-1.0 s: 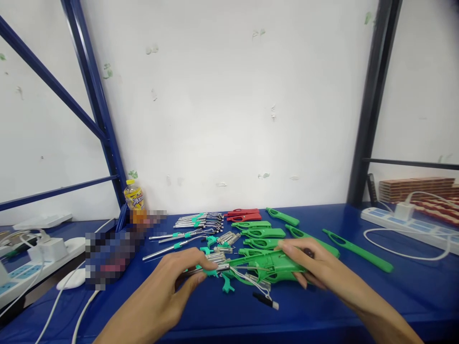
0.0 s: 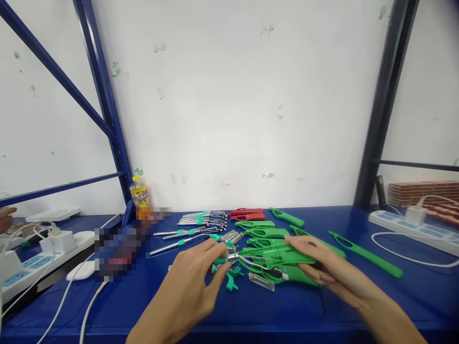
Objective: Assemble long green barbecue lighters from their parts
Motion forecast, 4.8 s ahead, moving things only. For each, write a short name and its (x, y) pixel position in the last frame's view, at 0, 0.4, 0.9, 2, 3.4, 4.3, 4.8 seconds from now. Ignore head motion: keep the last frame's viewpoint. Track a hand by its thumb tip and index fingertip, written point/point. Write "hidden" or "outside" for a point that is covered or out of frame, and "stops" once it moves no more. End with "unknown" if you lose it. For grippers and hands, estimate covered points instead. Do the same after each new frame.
green lighter casing half: (278, 256) (278, 256) (280, 252) (276, 312) (272, 317) (271, 316) (270, 313)
metal nozzle tube with teal collar and wires: (219, 261) (219, 261) (219, 253) (215, 313) hidden (217, 312) (217, 313)
black-handled small screwdriver: hidden hidden hidden (326, 311) (295, 307) (304, 322) (320, 336)
left hand: (227, 262)/(228, 269) (225, 262)/(229, 268) (229, 255)/(238, 255) (224, 312)/(232, 309) unknown
right hand: (287, 234)/(283, 248) (282, 237)/(284, 251) (290, 232)/(285, 242) (296, 293)/(289, 294) (268, 299)/(268, 301) (291, 308)/(267, 312) (286, 318)/(270, 305)

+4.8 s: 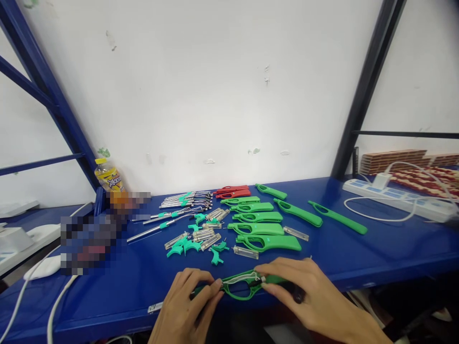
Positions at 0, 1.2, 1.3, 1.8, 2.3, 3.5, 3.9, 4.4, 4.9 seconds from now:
teal plastic trigger: (216, 257) (216, 257) (216, 257) (216, 257) (217, 252) (245, 280) (246, 277) (239, 280) (241, 279)
black-handled small screwdriver: (297, 294) (289, 285) (289, 286) (290, 286) (291, 287) (291, 287) (291, 285) (286, 277) (286, 280)
left hand: (215, 288)/(225, 285) (208, 251)/(212, 256) (205, 252)/(211, 256) (203, 252)/(207, 257) (208, 250)/(215, 250) (233, 275)/(242, 281) (230, 272)/(240, 275) (223, 272)/(235, 277) (219, 276)/(234, 273)
right hand: (267, 284)/(252, 274) (262, 274)/(257, 279) (262, 273)/(258, 279) (262, 273)/(257, 279) (263, 273)/(258, 279) (262, 278)/(258, 281) (262, 275)/(259, 281) (259, 267)/(255, 272) (260, 271)/(256, 274)

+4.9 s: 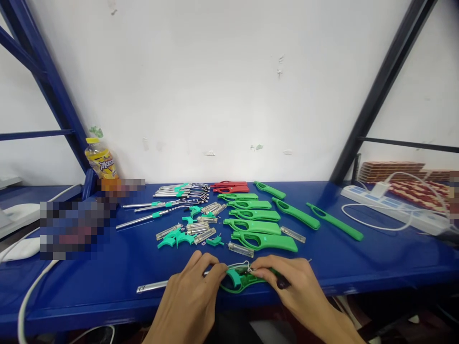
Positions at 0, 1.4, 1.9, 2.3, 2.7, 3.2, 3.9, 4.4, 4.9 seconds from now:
metal nozzle tube with teal collar and wires: (188, 278) (186, 277) (188, 276) (188, 279) (187, 279) (189, 275) (189, 278) (191, 275) (196, 274)
left hand: (211, 273)/(227, 270) (212, 271)/(229, 267) (207, 269)/(230, 264) (209, 274)/(231, 269) (221, 276)/(232, 268) (211, 278)/(234, 268) (209, 276)/(232, 266) (207, 273)/(231, 263) (196, 232)/(217, 229)
right hand: (256, 270)/(250, 273) (255, 274)/(252, 277) (253, 274)/(251, 275) (253, 275)/(250, 278) (253, 277)/(252, 282) (254, 275)/(252, 284) (254, 285)/(247, 282) (320, 221)/(318, 224) (324, 209)/(318, 204)

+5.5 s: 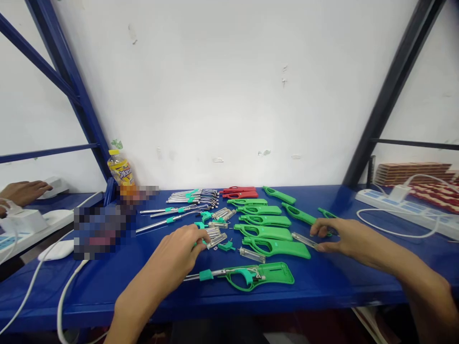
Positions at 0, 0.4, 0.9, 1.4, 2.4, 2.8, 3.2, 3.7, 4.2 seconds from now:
clear plastic fuel tank: (305, 241) (302, 238) (311, 222) (270, 237) (260, 248) (256, 245) (254, 241) (251, 245) (252, 252)
black-handled small screwdriver: hidden hidden hidden (300, 246) (296, 253) (289, 254) (287, 255) (286, 256) (292, 259)
left hand: (201, 241)/(209, 245) (211, 246)/(216, 249) (205, 241)/(213, 249) (227, 228)/(237, 233) (235, 228)/(239, 237) (237, 225)/(240, 224) (239, 221)/(233, 226) (245, 231)/(238, 237) (246, 234)/(239, 245)
right hand: (318, 243)/(312, 236) (309, 240)/(310, 241) (313, 227)/(318, 228) (273, 245)/(272, 251) (266, 257)/(261, 257) (261, 251)/(255, 253) (259, 246)/(250, 254) (257, 251)/(246, 250) (259, 252)/(246, 248)

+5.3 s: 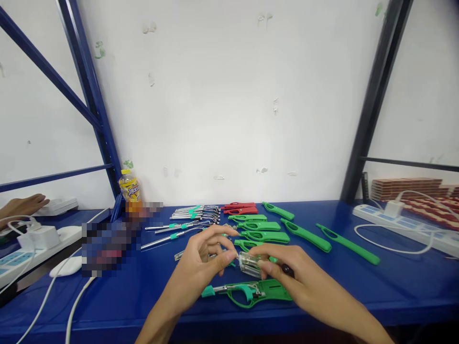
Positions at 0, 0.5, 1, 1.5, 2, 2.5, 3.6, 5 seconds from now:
clear plastic fuel tank: (249, 263) (251, 264) (251, 263) (252, 260) (260, 256) (265, 264) (266, 263) (254, 265)
black-handled small screwdriver: (288, 270) (290, 271) (290, 271) (291, 267) (289, 257) (292, 259) (293, 258) hidden
left hand: (240, 249)/(238, 239) (243, 249)/(240, 235) (241, 251)/(235, 236) (242, 251)/(237, 239) (257, 262)/(256, 265) (261, 261)/(248, 265) (264, 260)/(242, 267) (252, 260)/(222, 269)
right hand: (256, 262)/(246, 260) (260, 263)/(248, 261) (258, 263)/(247, 268) (258, 260)/(246, 261) (264, 243)/(264, 261) (265, 239)/(276, 272) (265, 237)/(276, 270) (257, 245)/(274, 275)

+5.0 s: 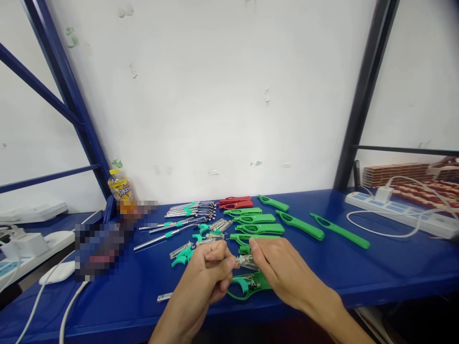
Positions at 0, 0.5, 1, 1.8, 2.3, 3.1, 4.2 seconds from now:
clear plastic fuel tank: (245, 260) (255, 244) (264, 238) (260, 257) (256, 262) (257, 258) (258, 253)
left hand: (243, 256)/(214, 266) (243, 247)/(234, 250) (251, 268)/(253, 274) (240, 261)/(249, 266) (242, 263)/(251, 267) (240, 264)/(250, 264) (242, 261)/(253, 257)
right hand: (248, 239)/(266, 267) (255, 232)/(278, 262) (257, 241)/(282, 260) (261, 247)/(279, 264) (259, 257)/(266, 260) (256, 247)/(272, 265) (258, 236)/(275, 264)

